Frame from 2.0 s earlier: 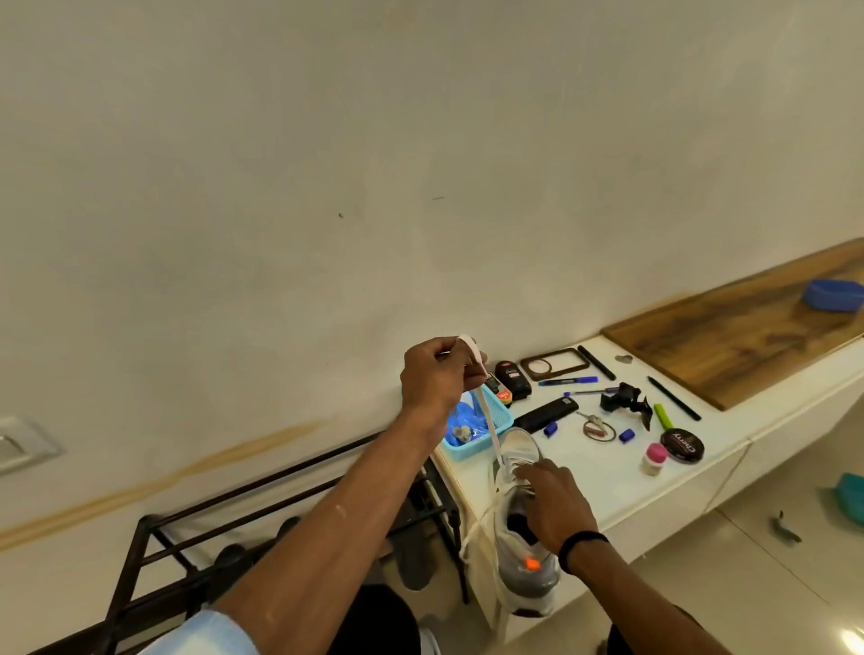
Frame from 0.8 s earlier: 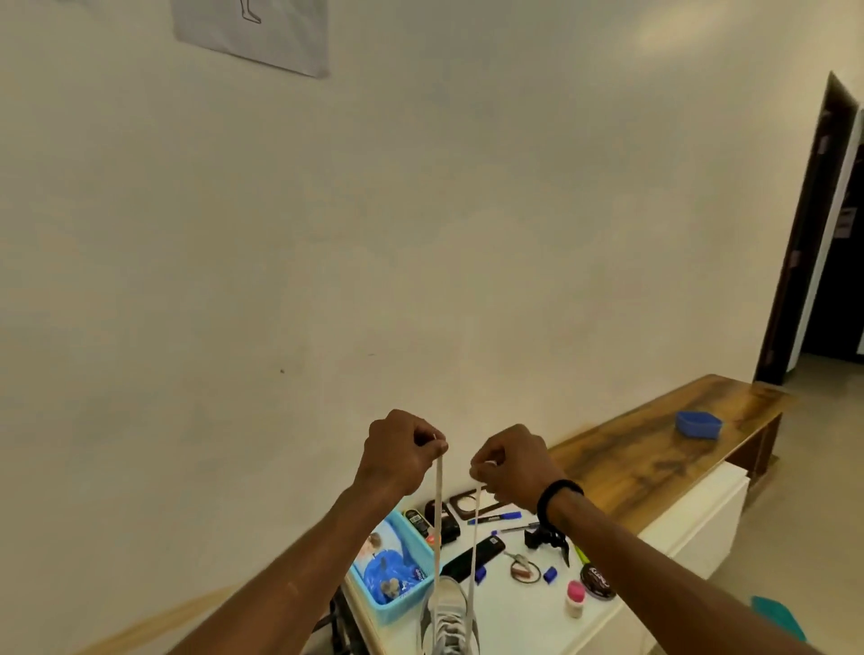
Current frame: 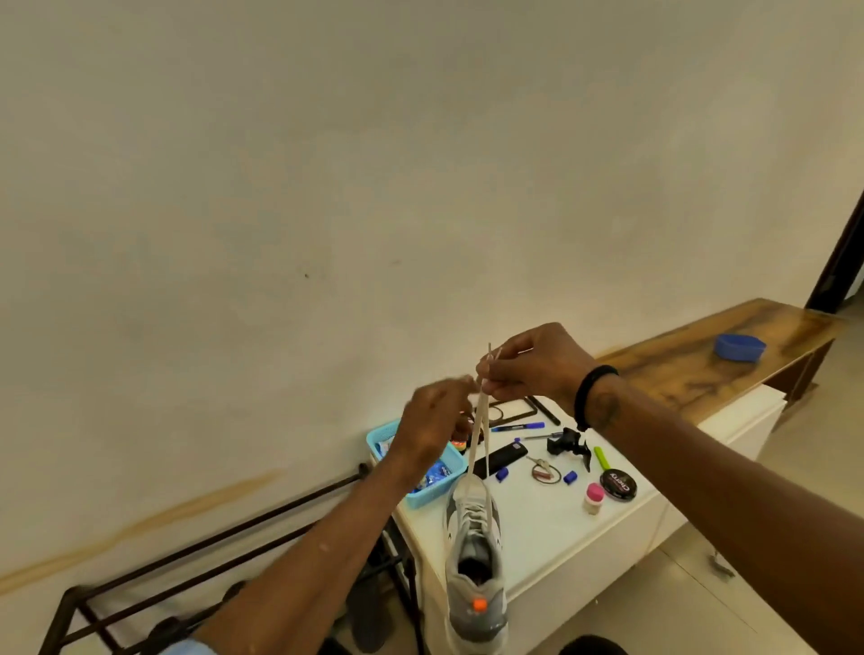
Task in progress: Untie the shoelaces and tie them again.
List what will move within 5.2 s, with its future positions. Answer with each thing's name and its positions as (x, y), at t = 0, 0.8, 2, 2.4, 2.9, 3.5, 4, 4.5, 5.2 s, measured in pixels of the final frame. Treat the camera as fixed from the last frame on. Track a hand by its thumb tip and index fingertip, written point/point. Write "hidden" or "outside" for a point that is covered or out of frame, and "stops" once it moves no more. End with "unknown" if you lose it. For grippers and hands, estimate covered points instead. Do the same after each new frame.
grey and white sneaker with orange heel tab: (474, 560) (472, 579) (481, 573) (480, 587) (482, 577) (485, 577) (486, 579) (486, 577) outside
left hand: (469, 378)/(482, 390) (446, 451)/(442, 452) (476, 514)/(477, 501) (490, 532)/(492, 511) (504, 531)/(496, 524) (500, 528)/(489, 522) (501, 531)/(487, 522) (498, 532)/(489, 521) (390, 627)/outside
right hand: (484, 369)/(490, 370) (463, 497)/(446, 495) (489, 541)/(481, 557) (477, 561)/(480, 569) (452, 577)/(470, 556) (483, 569)/(478, 590) (466, 553)/(468, 547) (461, 638)/(471, 561) outside

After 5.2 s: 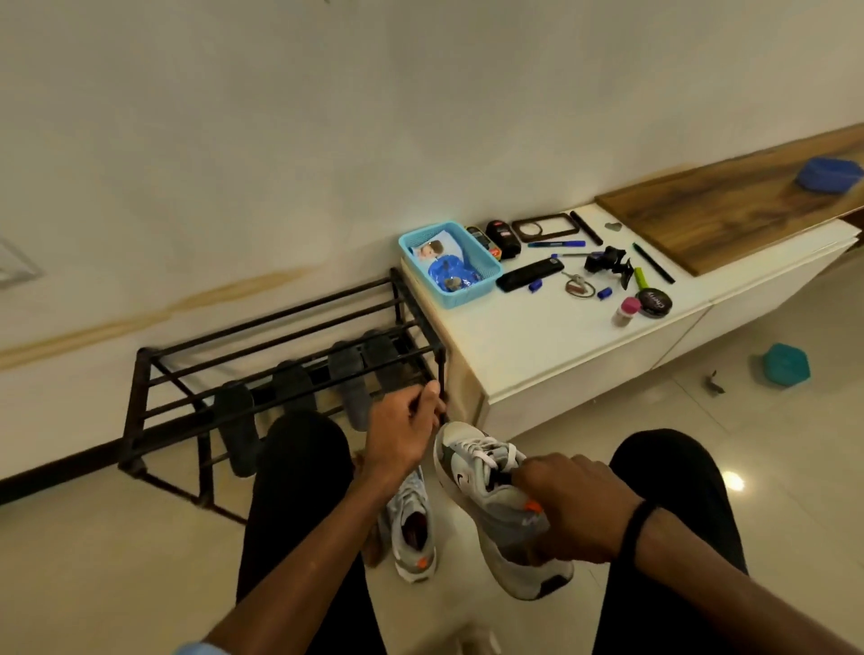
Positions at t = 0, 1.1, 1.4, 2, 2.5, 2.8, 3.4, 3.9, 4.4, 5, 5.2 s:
grey and white sneaker with orange heel tab: (497, 502) (456, 502) (451, 487) (450, 501) stops
grey and white sneaker with orange heel tab: (410, 524) (404, 497) (406, 483) (460, 477) (517, 368) stops
left hand: (434, 384)/(443, 411) (435, 577)/(421, 558) (439, 522)/(427, 502) (508, 488)/(487, 469) (525, 344)/(515, 347) (522, 324)/(508, 321) (511, 316)/(510, 318) (505, 320)/(509, 316) (515, 320)/(516, 319) (515, 306)/(513, 307) (525, 309)/(517, 312)
right hand: (521, 553)/(513, 494) (468, 541)/(453, 518) (436, 483)/(452, 504) (493, 433)/(496, 436) (539, 374)/(552, 349) (531, 350)/(539, 340) (549, 321)/(548, 328) (582, 350)/(598, 361) (530, 314)/(532, 321) (535, 304)/(536, 312) (527, 310)/(533, 316)

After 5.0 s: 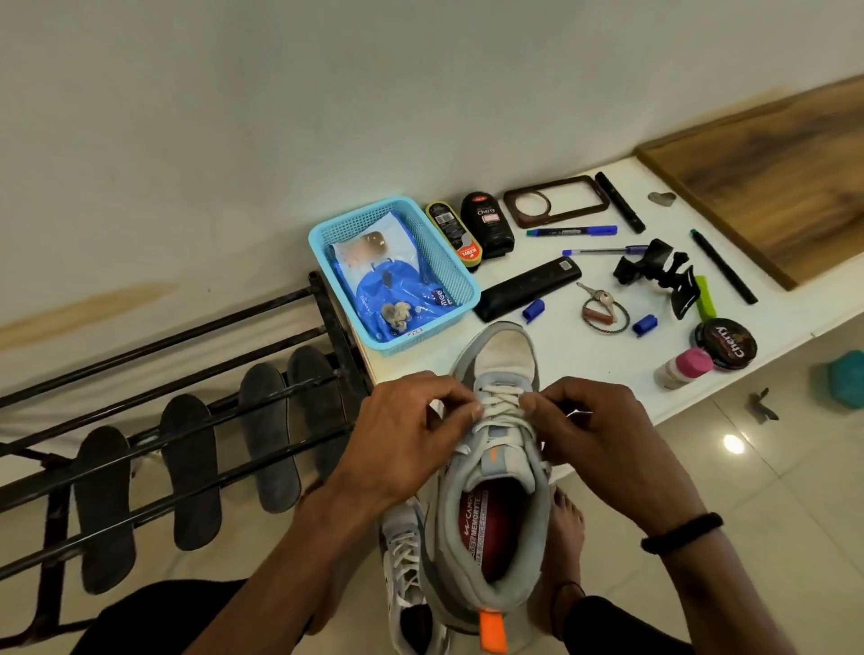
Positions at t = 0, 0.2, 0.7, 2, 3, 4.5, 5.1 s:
grey and white sneaker with orange heel tab: (491, 473) (491, 472) (488, 478) (485, 478) (485, 486) outside (492, 530)
left hand: (487, 403)/(485, 400) (506, 406)/(492, 402) (512, 409)/(489, 407) (487, 401)/(471, 411) (472, 422)/(444, 498) (404, 215)/(442, 242) (484, 448)/(468, 487)
right hand: (524, 401)/(527, 414) (510, 401)/(522, 409) (513, 410)/(524, 420) (505, 391)/(518, 400) (497, 476)/(503, 457) outside/(814, 332) (657, 459)/(623, 517)

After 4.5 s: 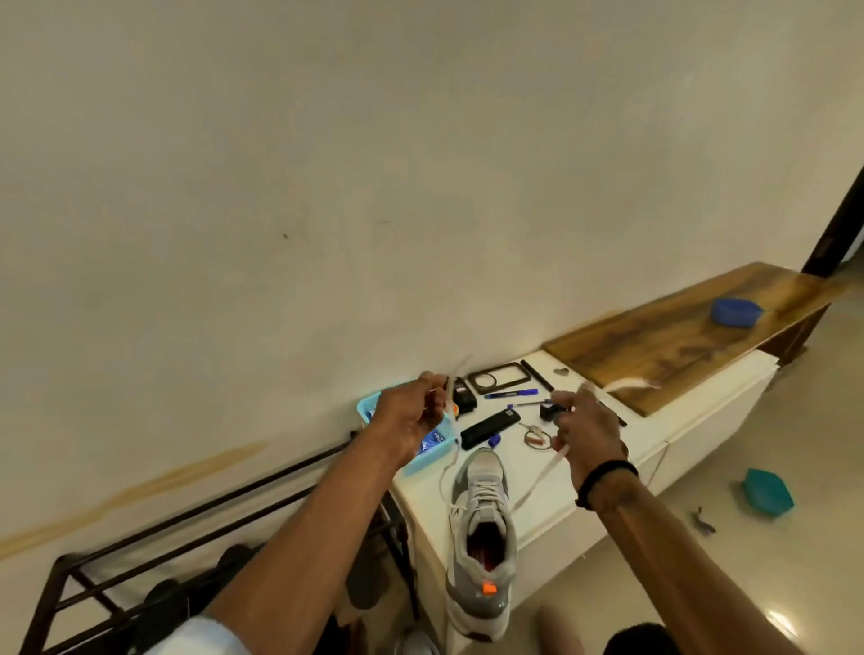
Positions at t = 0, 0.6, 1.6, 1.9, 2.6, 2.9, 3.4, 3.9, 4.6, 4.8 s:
left hand: (431, 379)/(443, 385) (469, 490)/(465, 517) (448, 433)/(451, 439) (452, 358)/(474, 369) (466, 357)/(472, 360) (457, 364)/(463, 371) (470, 335)/(470, 341) (457, 350)/(455, 355) (454, 333)/(451, 337) (463, 334)/(460, 336)
right hand: (584, 384)/(550, 401) (547, 480)/(542, 518) (549, 440)/(544, 440) (528, 380)/(527, 373) (514, 533)/(504, 520) (510, 553)/(495, 533) (502, 412)/(510, 434) (508, 485)/(513, 476) (500, 426)/(502, 417) (506, 425)/(506, 408)

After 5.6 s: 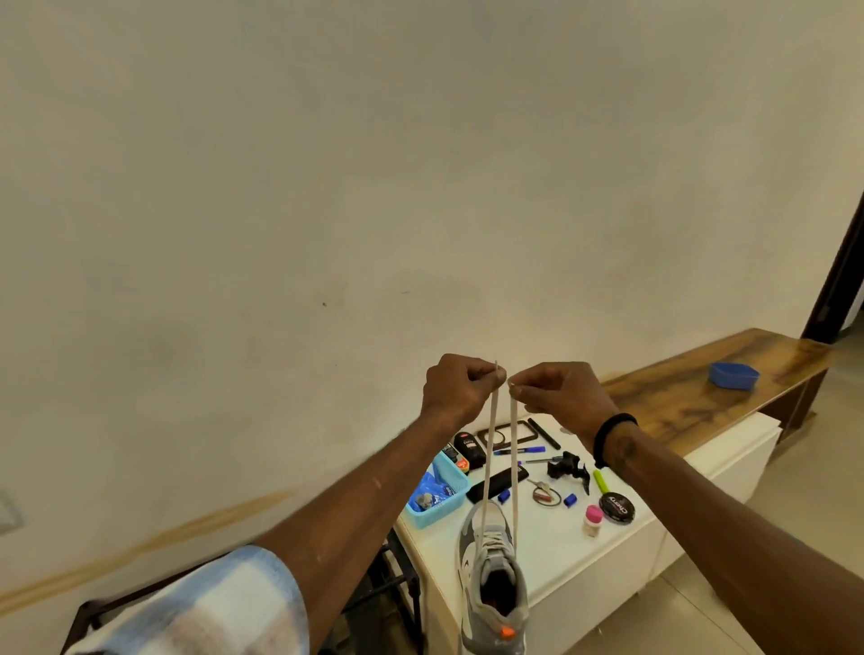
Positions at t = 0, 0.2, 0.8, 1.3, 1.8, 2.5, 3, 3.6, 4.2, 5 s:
left hand: (505, 370)/(498, 369) (511, 373)/(509, 376) (500, 501)/(490, 500) (481, 488)/(479, 487) (485, 578)/(482, 572) (512, 596)/(498, 616) (488, 584)/(461, 571) (484, 576)/(467, 570) stops
right hand: (513, 392)/(513, 384) (508, 401)/(509, 392) (538, 428)/(536, 425) (505, 541)/(488, 536) (491, 586)/(500, 600) (513, 600)/(500, 606) (484, 590)/(497, 602) (483, 580)/(474, 592) (478, 585)/(480, 595) (473, 575)/(478, 565)

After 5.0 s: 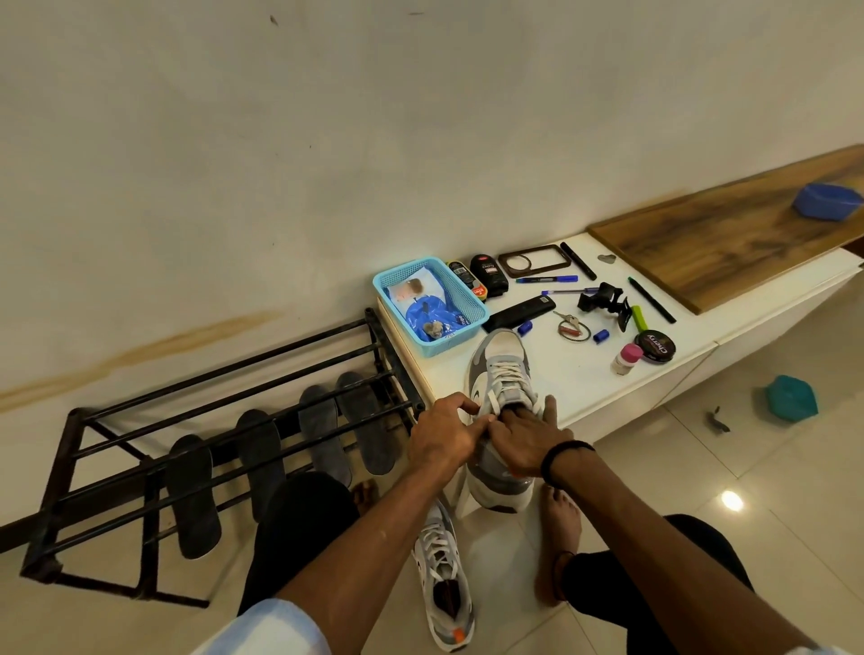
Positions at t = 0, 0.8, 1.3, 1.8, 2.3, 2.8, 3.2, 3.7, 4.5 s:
grey and white sneaker with orange heel tab: (501, 416) (502, 416) (503, 412) (510, 415) (459, 590) (384, 577) (363, 545) (349, 607) hidden
left hand: (496, 413)/(480, 409) (495, 415)/(483, 409) (499, 414)/(480, 407) (507, 406)/(511, 348) (453, 509)/(452, 465) (401, 614)/(391, 589) (369, 622)/(362, 593) (311, 548)/(311, 534) outside
right hand: (489, 414)/(492, 399) (496, 415)/(493, 407) (501, 408)/(493, 411) (505, 477)/(509, 441) (465, 649)/(449, 559) (385, 619)/(386, 581) (370, 616)/(363, 591) (329, 555)/(336, 556) outside

